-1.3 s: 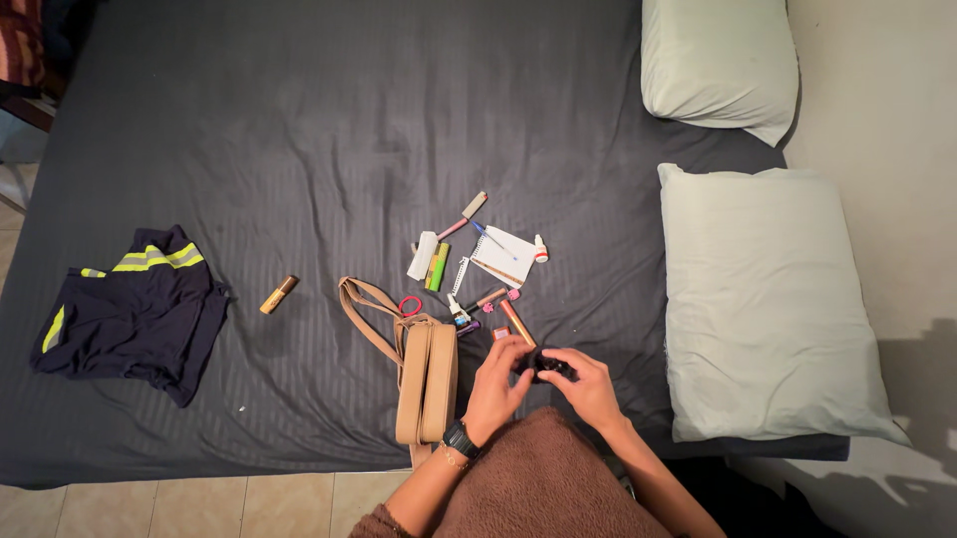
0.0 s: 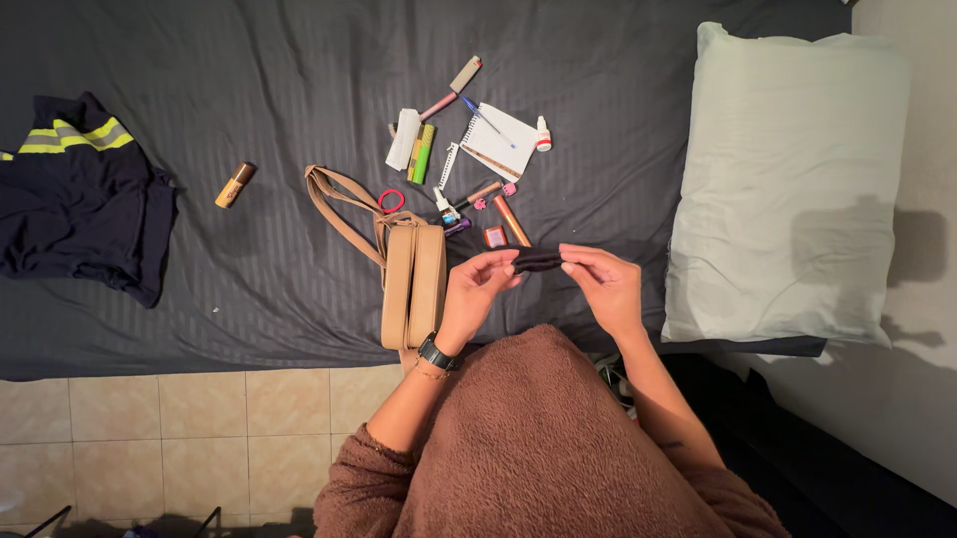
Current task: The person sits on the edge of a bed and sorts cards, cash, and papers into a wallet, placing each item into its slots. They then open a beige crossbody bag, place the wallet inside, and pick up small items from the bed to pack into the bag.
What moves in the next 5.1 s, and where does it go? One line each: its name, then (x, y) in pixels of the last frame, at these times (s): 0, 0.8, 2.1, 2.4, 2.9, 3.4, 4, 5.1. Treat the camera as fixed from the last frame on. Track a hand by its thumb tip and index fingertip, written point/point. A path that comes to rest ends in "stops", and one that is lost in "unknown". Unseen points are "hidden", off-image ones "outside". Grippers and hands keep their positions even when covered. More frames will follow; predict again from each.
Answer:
black wallet: (537, 259) (539, 261) (538, 282) (496, 263) (438, 261) (432, 278) (435, 276) hidden
beige crossbody bag: (413, 285) (413, 285) (413, 285) (426, 265) (423, 272) (422, 273) (426, 278) (404, 290)
left hand: (510, 268)/(515, 253) (503, 262)/(516, 263) (464, 277)/(463, 270) (447, 306)/(424, 285) (463, 305)/(423, 290) (459, 310)/(417, 279) (429, 303)/(396, 275) (393, 305)/(376, 280)
right hand: (567, 265)/(565, 251) (617, 240)/(614, 242) (545, 274)/(549, 274) (514, 249)/(515, 235) (442, 251)/(453, 224) (432, 291)/(440, 257) (438, 290)/(447, 275) (507, 278)/(504, 260)

